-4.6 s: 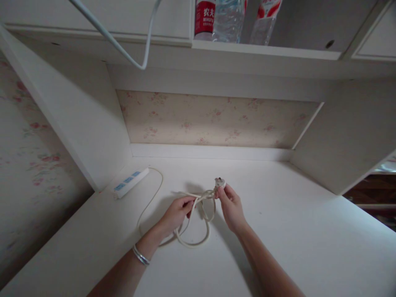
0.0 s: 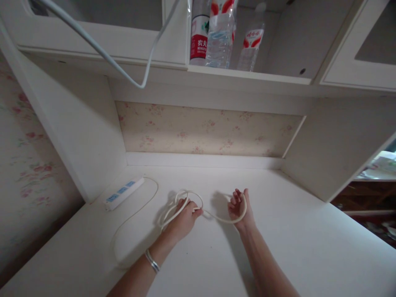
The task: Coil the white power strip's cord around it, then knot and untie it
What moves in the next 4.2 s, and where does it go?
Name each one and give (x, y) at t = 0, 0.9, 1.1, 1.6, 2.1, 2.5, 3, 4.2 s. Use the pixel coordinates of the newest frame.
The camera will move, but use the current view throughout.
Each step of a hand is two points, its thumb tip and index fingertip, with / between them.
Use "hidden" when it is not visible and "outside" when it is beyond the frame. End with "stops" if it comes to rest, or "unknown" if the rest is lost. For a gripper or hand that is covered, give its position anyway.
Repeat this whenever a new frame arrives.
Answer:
left hand: (202, 210)/(199, 213) (201, 211)/(203, 217) (201, 208)/(199, 218) (209, 220)/(202, 236) (206, 210)/(206, 217) (201, 211)/(203, 197) (204, 237)/(210, 246) (193, 210)/(195, 213)
right hand: (245, 188)/(238, 191) (214, 195)/(210, 205) (219, 193)/(214, 202) (221, 193)/(215, 198) (212, 197)/(207, 208) (226, 195)/(221, 205) (226, 192)/(221, 200) (226, 174)/(220, 178)

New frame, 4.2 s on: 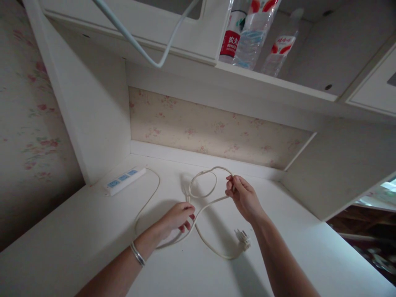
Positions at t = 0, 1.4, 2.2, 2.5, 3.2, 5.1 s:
left hand: (193, 208)/(195, 212) (186, 191)/(188, 186) (180, 190)/(178, 195) (181, 191)/(182, 196) (185, 196)/(185, 203) (183, 202)/(182, 201)
right hand: (235, 178)/(228, 181) (207, 206)/(203, 196) (250, 174)/(248, 177) (256, 172)/(257, 165) (248, 178)/(247, 186) (305, 173)/(299, 175)

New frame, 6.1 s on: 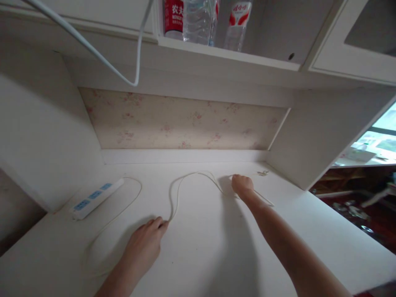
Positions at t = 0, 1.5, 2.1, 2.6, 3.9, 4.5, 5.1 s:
white power strip with cord: (98, 198) (115, 193) (171, 205) (145, 221) (165, 243) (161, 240) (150, 220)
left hand: (153, 236)/(170, 226) (115, 202)/(109, 195) (171, 223)/(166, 202) (147, 229)/(158, 203) (179, 259)/(173, 225) (171, 266)/(168, 217) (165, 215)/(157, 194)
right hand: (237, 181)/(236, 181) (236, 202)/(224, 193) (180, 197)/(179, 182) (160, 235)/(166, 232) (174, 224)/(183, 218) (178, 214)/(182, 212) (168, 224)/(174, 224)

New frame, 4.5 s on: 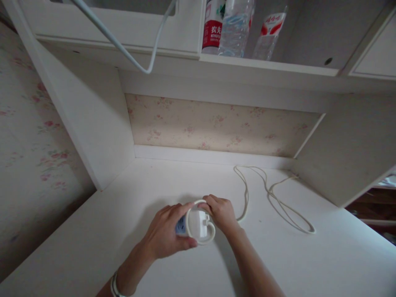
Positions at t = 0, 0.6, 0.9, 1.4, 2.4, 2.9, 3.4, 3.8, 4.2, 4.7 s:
white power strip with cord: (187, 224) (177, 206) (180, 210) (188, 224) (200, 227) (191, 208) (189, 207) (190, 205) (187, 203) (182, 208)
left hand: (198, 244)/(194, 205) (191, 204)/(183, 185) (193, 207)/(189, 189) unknown
right hand: (201, 205)/(204, 204) (192, 212)/(196, 213) (195, 216)/(199, 221) (190, 220)/(201, 220) (209, 186)/(211, 196) (205, 223)/(203, 224) (200, 220)/(196, 220) (203, 213)/(199, 216) (206, 215)/(202, 219) (208, 210)/(207, 215)

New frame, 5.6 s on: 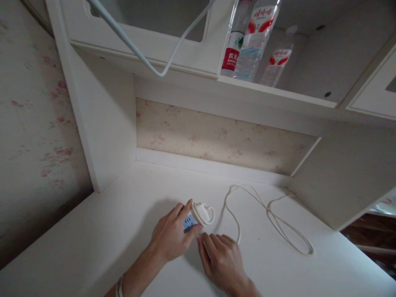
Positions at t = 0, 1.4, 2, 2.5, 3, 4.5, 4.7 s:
white power strip with cord: (192, 219) (193, 227) (199, 219) (209, 251) (195, 220) (207, 247) (199, 231)
left hand: (198, 225)/(194, 201) (195, 238)/(193, 219) (198, 226)/(198, 215) (208, 253)/(212, 247) (195, 220)/(191, 217) (206, 268)/(211, 242) (201, 245)/(200, 225)
right hand: (202, 243)/(202, 246) (205, 211)/(209, 222) (209, 230)/(217, 238) (199, 197)/(206, 207) unknown

